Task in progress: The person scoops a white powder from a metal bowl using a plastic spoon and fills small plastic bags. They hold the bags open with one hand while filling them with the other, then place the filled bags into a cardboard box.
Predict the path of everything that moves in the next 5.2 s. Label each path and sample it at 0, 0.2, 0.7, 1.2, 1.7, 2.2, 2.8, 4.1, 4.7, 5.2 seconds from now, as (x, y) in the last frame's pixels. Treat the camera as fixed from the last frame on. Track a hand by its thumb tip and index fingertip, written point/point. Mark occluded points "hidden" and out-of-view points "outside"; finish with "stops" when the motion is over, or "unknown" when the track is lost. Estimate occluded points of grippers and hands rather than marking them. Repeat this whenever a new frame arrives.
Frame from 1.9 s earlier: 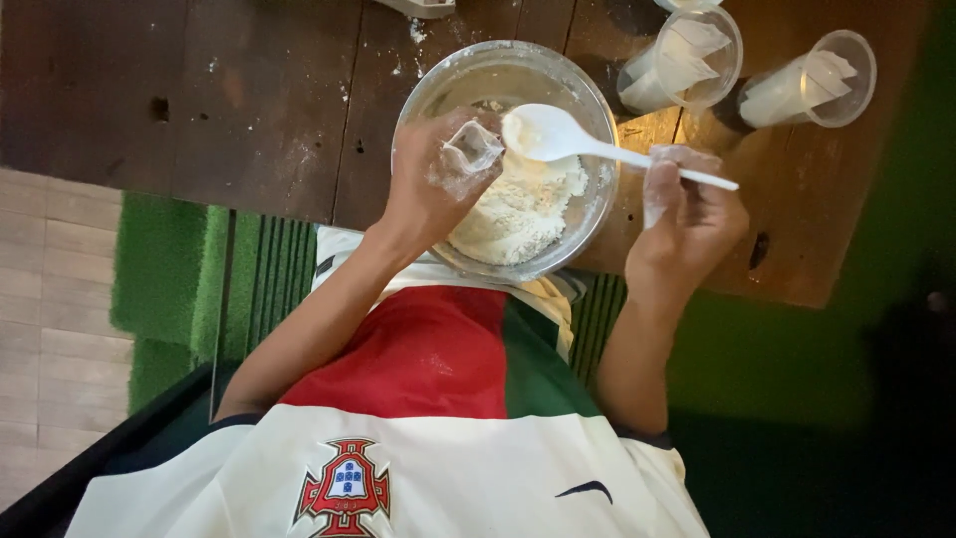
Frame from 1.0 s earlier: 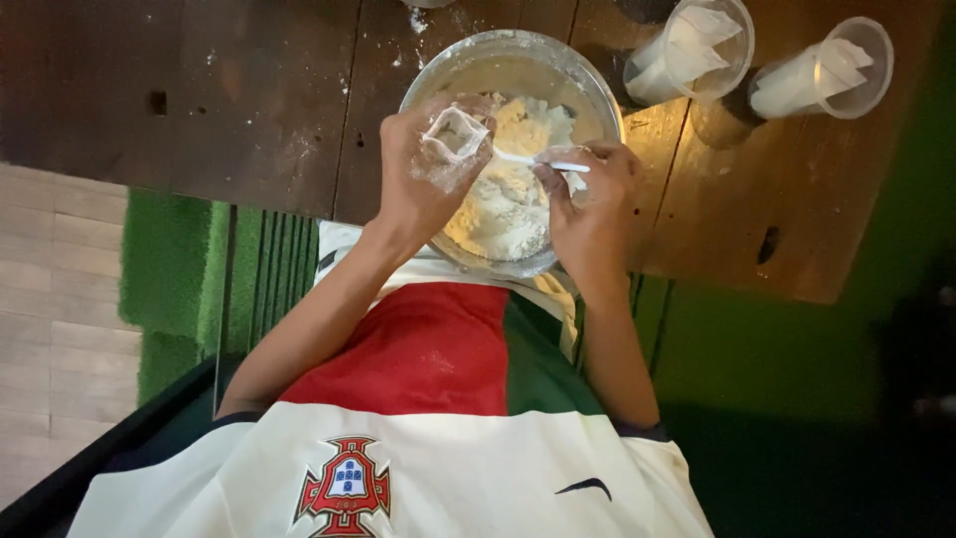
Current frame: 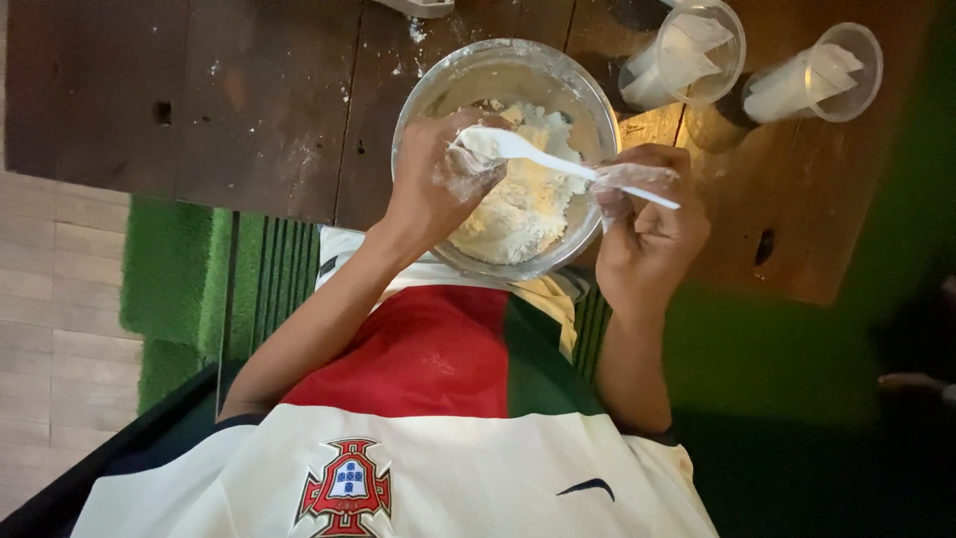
white plastic spoon: (559, 163) (552, 174) (619, 143) (549, 168) (600, 149) (606, 150) (616, 140) (562, 166) (576, 157) (552, 170)
right hand: (602, 180)/(604, 177) (586, 193)/(587, 191) (652, 162)/(656, 161) (573, 168)/(576, 165) (633, 155)/(633, 160) (656, 161)/(653, 161) (657, 165)/(658, 154) (594, 181)/(596, 186) (610, 160)/(603, 160) (575, 170)/(577, 169)

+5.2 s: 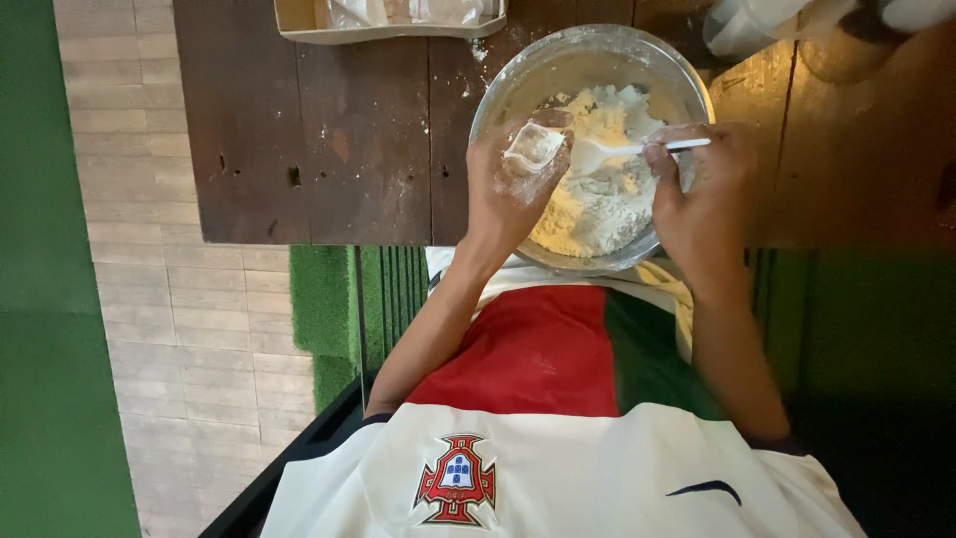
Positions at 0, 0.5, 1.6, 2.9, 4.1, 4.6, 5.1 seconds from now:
white plastic spoon: (627, 149) (690, 106) (628, 113) (683, 67) (692, 90) (643, 134) (699, 86)
small clear plastic bag: (533, 148) (536, 148) (517, 132) (556, 121) (528, 120) (519, 122) (539, 131)
left hand: (572, 145)/(561, 109) (573, 139)/(568, 120) (567, 117)/(554, 112) (590, 130)/(567, 76) (567, 122)/(563, 97) (563, 114)/(550, 95) (574, 129)/(567, 109)
right hand: (653, 144)/(655, 142) (755, 105)/(757, 95) (664, 107)/(656, 109) (761, 63)/(754, 57) (744, 74)/(734, 86) (677, 121)/(671, 128) (770, 72)/(766, 75)

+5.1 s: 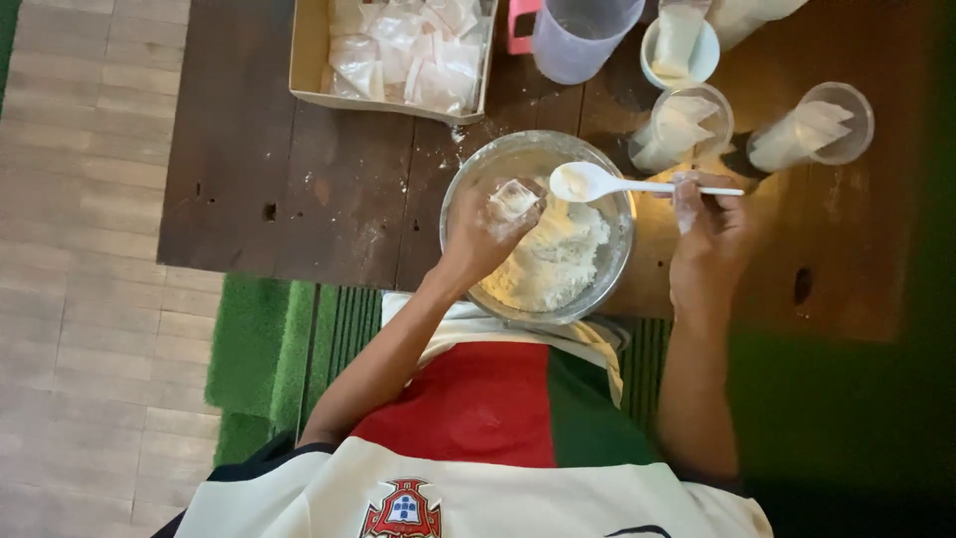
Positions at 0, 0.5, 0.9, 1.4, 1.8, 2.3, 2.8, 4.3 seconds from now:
white plastic spoon: (633, 185) (579, 196) (645, 197) (597, 201) (598, 201) (618, 179) (610, 174) (600, 164)
small clear plastic bag: (512, 200) (518, 201) (506, 208) (498, 199) (497, 204) (515, 197) (515, 186) (511, 168)
left hand: (540, 203)/(536, 187) (547, 211)/(531, 206) (548, 205)/(538, 205) (529, 195)/(522, 187) (536, 194)/(524, 186) (553, 202)/(532, 191) (548, 193)/(529, 176) (543, 174)/(542, 156)
right hand: (681, 183)/(678, 184) (615, 201)/(609, 204) (691, 215)/(690, 221) (620, 204)/(625, 200) (624, 203)/(625, 203) (665, 180)/(657, 190) (641, 183)/(633, 194) (639, 163)/(630, 166)

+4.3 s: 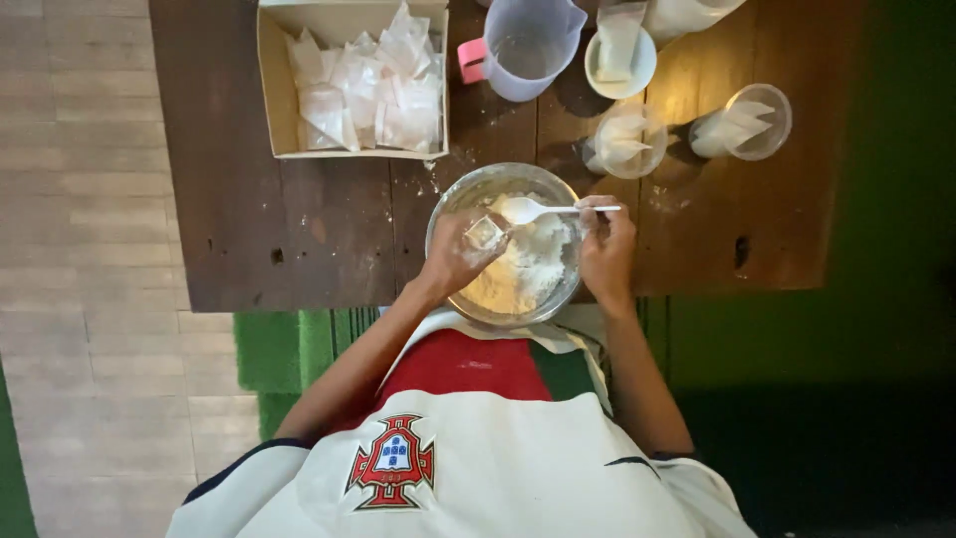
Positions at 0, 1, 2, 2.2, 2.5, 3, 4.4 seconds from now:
white plastic spoon: (556, 209) (556, 224) (547, 234) (569, 228) (591, 218) (572, 231) (560, 234)
small clear plastic bag: (482, 235) (505, 231) (492, 227) (487, 230) (495, 234) (509, 232) (507, 237)
left hand: (509, 237)/(506, 222) (542, 237)/(526, 230) (520, 232)/(512, 222) (516, 230)/(510, 224) (526, 234)/(518, 230) (540, 236)/(531, 221) (534, 240)/(530, 228)
right hand: (587, 207)/(579, 209) (588, 223)/(581, 230) (568, 233)/(561, 238) (596, 225)/(586, 225) (636, 217)/(621, 215) (609, 233)/(599, 234) (594, 240)/(580, 246)

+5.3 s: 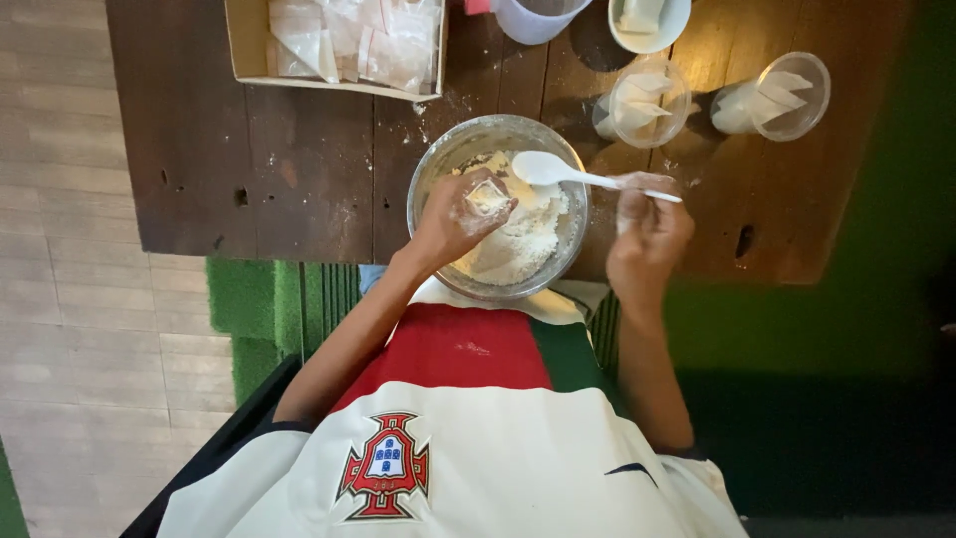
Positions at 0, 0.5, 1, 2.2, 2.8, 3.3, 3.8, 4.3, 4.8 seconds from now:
white plastic spoon: (587, 178) (565, 173) (559, 202) (550, 238) (564, 222) (536, 226) (579, 226) (561, 262) (539, 286)
small clear plastic bag: (485, 199) (479, 202) (466, 203) (493, 225) (481, 237) (469, 228) (477, 241) (491, 254) (489, 259)
left hand: (511, 207)/(507, 193) (507, 208)/(503, 197) (496, 206)/(492, 197) (516, 232)/(513, 219) (508, 238)/(504, 227) (499, 225)/(494, 222) (508, 245)/(499, 231) (519, 266)/(512, 248) (511, 270)/(511, 251)
right hand: (629, 191)/(611, 193) (596, 186)/(583, 185) (582, 208)/(580, 209) (575, 246)/(566, 254) (591, 229)/(583, 231) (561, 228)/(549, 231) (619, 233)/(609, 238) (606, 275)/(594, 278) (576, 295)/(558, 314)

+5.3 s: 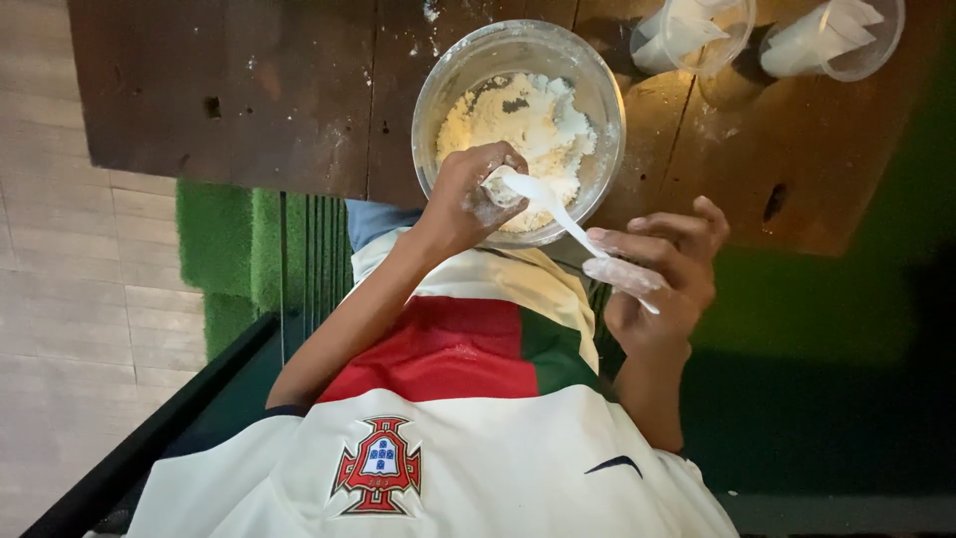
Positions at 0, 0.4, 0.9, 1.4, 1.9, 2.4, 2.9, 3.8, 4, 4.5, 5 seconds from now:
white plastic spoon: (577, 230) (545, 225) (618, 203) (549, 200) hidden hidden hidden hidden hidden hidden hidden
small clear plastic bag: (502, 187) (501, 187) (489, 180) (486, 178) (515, 192) (526, 178) (534, 177) (512, 191) (509, 190) (517, 184) (519, 176)
left hand: (531, 189)/(525, 174) (530, 190)/(524, 172) (516, 178)/(508, 169) (514, 172)/(505, 167) (539, 197)/(537, 181) (518, 193)/(528, 148) (515, 175)/(525, 164) (521, 197)/(525, 186) (515, 188)/(515, 183) (521, 181)/(526, 173) (529, 182)/(533, 166)
right hand: (609, 259)/(586, 274) (584, 253)/(562, 270) (650, 220)/(626, 232) (556, 224)/(576, 178) (532, 192)/(546, 196) (568, 175)/(571, 190) (574, 187)/(587, 186) (536, 193)/(550, 191) (539, 190)/(551, 184) (555, 176)/(565, 172) (553, 177)/(560, 167)

